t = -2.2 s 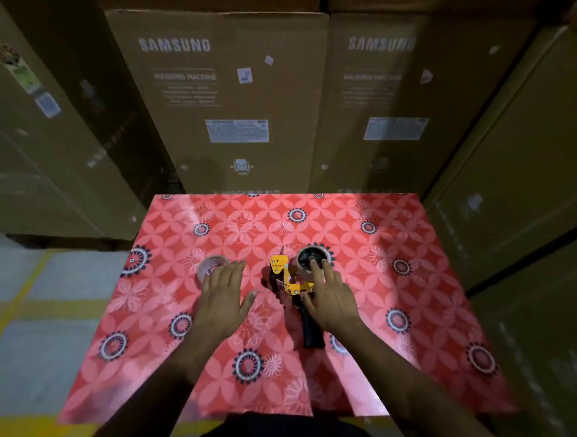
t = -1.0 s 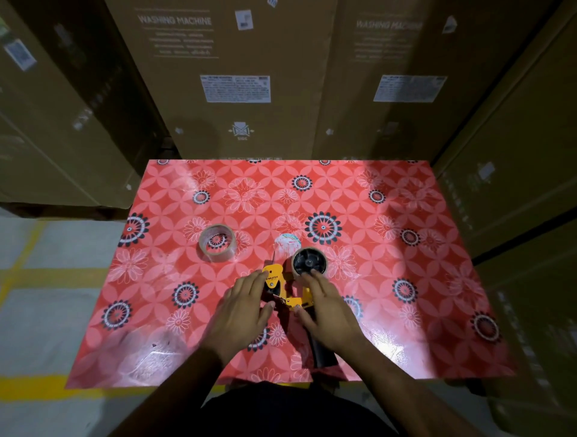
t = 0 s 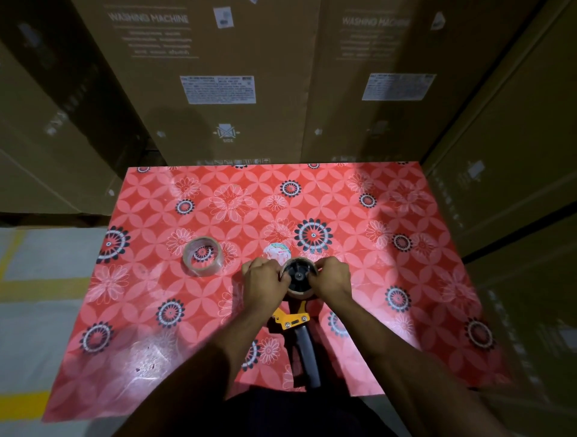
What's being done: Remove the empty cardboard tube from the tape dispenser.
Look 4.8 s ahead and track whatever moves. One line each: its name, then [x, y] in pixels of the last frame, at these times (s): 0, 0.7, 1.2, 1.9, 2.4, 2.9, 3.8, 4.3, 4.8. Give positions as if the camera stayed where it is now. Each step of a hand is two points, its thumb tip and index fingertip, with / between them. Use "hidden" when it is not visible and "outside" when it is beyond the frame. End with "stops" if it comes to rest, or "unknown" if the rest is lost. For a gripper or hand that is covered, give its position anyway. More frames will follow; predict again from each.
left hand: [286, 270]/[280, 272] [293, 294]/[280, 267] [288, 295]/[283, 263] [291, 294]/[283, 261] [288, 293]/[284, 262] [296, 296]/[285, 258] [291, 292]/[285, 257] [292, 294]/[282, 253] [297, 293]/[280, 254]
right hand: [311, 274]/[312, 271] [284, 297]/[306, 269] [286, 295]/[306, 267] [292, 297]/[302, 259] [287, 298]/[304, 254] [285, 298]/[302, 258] [284, 290]/[307, 256] stops

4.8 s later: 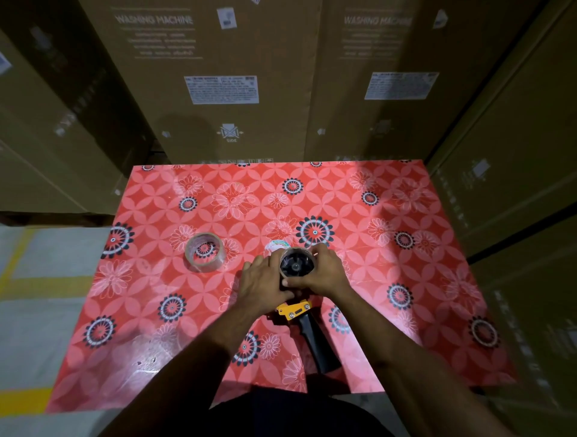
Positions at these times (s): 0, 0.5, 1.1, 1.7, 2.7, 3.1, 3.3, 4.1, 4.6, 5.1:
left hand: [297, 289]/[281, 250] [298, 290]/[278, 258] [302, 290]/[283, 247] [304, 295]/[278, 252] [303, 291]/[284, 250] [301, 294]/[282, 258] [301, 294]/[281, 256] [300, 297]/[272, 241] [302, 297]/[272, 240] [301, 297]/[279, 245]
right hand: [283, 282]/[309, 253] [286, 284]/[308, 257] [288, 282]/[298, 250] [286, 285]/[298, 242] [281, 280]/[304, 247] [289, 284]/[296, 242] [286, 280]/[302, 251] [283, 276]/[303, 249] [286, 279]/[301, 254] [292, 280]/[304, 247]

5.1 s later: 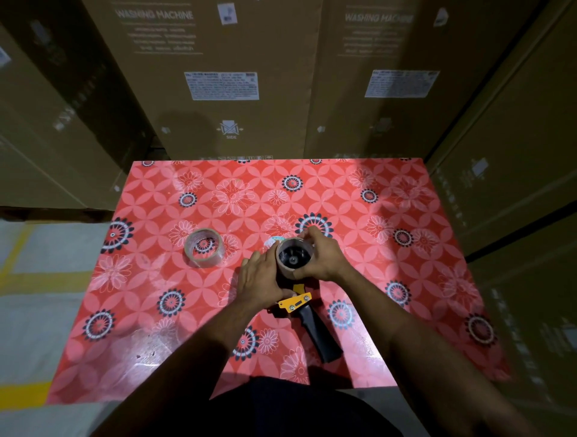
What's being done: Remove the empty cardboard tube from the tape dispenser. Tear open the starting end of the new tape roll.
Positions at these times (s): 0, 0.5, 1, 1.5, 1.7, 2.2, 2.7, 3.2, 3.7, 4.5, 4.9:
yellow and black tape dispenser: [295, 299] [293, 299] [295, 298] [294, 298] [294, 297] [280, 274] [271, 267] [273, 271] stops
empty cardboard tube: [294, 255] [291, 256] [298, 251] [346, 237] stops
roll of clear tape: [205, 248] [205, 248] [205, 248] [205, 248] [205, 248] [205, 248] [200, 246] [225, 254] [242, 266] [257, 282] [255, 283]
left hand: [299, 293]/[278, 241] [297, 292]/[281, 244] [299, 291]/[279, 243] [284, 286]/[273, 259] [274, 302]/[264, 276] [257, 293]/[251, 261] [193, 268]/[213, 240] [224, 264]/[226, 244] [237, 278]/[239, 252] [253, 286]/[249, 259] [245, 281]/[244, 261]
right hand: [290, 276]/[303, 243] [286, 274]/[287, 240] [295, 275]/[297, 230] [333, 251]/[359, 222] [325, 256]/[333, 229] [264, 281]/[271, 255] [259, 273]/[266, 248] [237, 261]/[232, 239] [249, 267]/[245, 252] [262, 270]/[256, 260] [259, 273]/[255, 261]

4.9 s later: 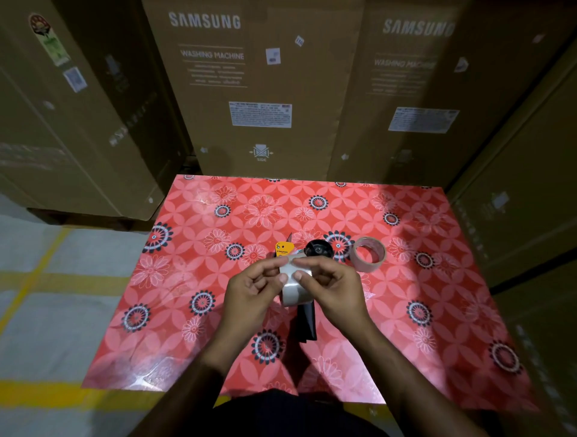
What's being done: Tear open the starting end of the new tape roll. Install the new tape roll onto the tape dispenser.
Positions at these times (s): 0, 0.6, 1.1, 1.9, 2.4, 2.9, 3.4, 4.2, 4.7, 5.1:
roll of clear tape: [295, 280] [290, 279] [299, 280] [293, 279] [287, 289] [287, 294] [281, 294] [312, 278] [319, 263] [311, 240]
left hand: [285, 278]/[285, 260] [280, 279]/[280, 259] [291, 283]/[288, 260] [281, 266]/[282, 265] [272, 270]/[275, 271] [266, 261]/[270, 262] [256, 254]/[261, 258] [256, 274]/[256, 268] [277, 290]/[266, 262] [313, 263]/[303, 226]
right hand: [298, 272]/[295, 260] [290, 285]/[291, 262] [298, 276]/[300, 263] [295, 282]/[300, 254] [287, 291]/[294, 285] [278, 280]/[287, 293] [281, 292]/[279, 291] [302, 299]/[317, 259] [307, 288]/[322, 239] [306, 262]/[314, 228]

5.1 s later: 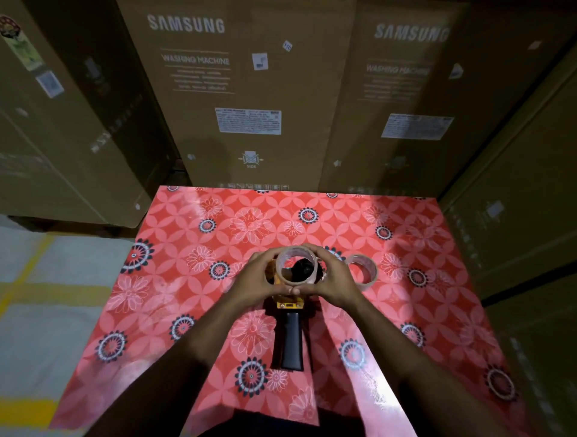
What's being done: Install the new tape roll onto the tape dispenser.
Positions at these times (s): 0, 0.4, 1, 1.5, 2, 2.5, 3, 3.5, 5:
roll of clear tape: [297, 267] [304, 268] stops
left hand: [299, 290]/[289, 248] [306, 289]/[295, 252] [308, 288]/[297, 251] [307, 290]/[297, 252] [308, 284]/[296, 249] [304, 281]/[295, 253] [262, 292]/[262, 269] [257, 311]/[270, 286] [239, 310]/[234, 309]
right hand: [291, 290]/[300, 251] [300, 287]/[306, 254] [305, 288]/[312, 255] [304, 291]/[312, 257] [305, 273]/[316, 246] [304, 275]/[313, 251] [300, 294]/[304, 276] [276, 331]/[293, 289] [326, 332]/[302, 293]

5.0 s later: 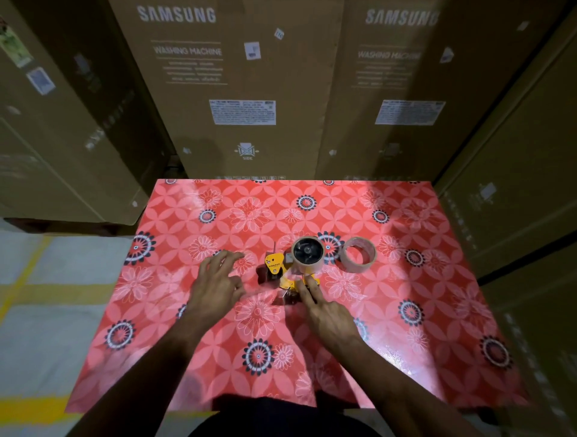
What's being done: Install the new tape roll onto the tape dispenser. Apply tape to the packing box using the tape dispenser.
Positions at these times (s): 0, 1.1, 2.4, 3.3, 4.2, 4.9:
yellow and black tape dispenser: [294, 283] [301, 282] [302, 282] [304, 258] [251, 273] [224, 274]
roll of clear tape: [307, 254] [314, 253] [313, 255] [304, 215] [239, 235] [212, 244]
left hand: [244, 294]/[238, 293] [237, 300]/[230, 300] [217, 340]/[210, 317] [261, 290]/[263, 289] [150, 296]/[131, 288] [148, 286]/[120, 288]
right hand: [328, 311]/[304, 275] [301, 298]/[310, 289] [319, 267]/[301, 303] [308, 256]/[320, 285] [253, 270]/[271, 289] [226, 269]/[237, 285]

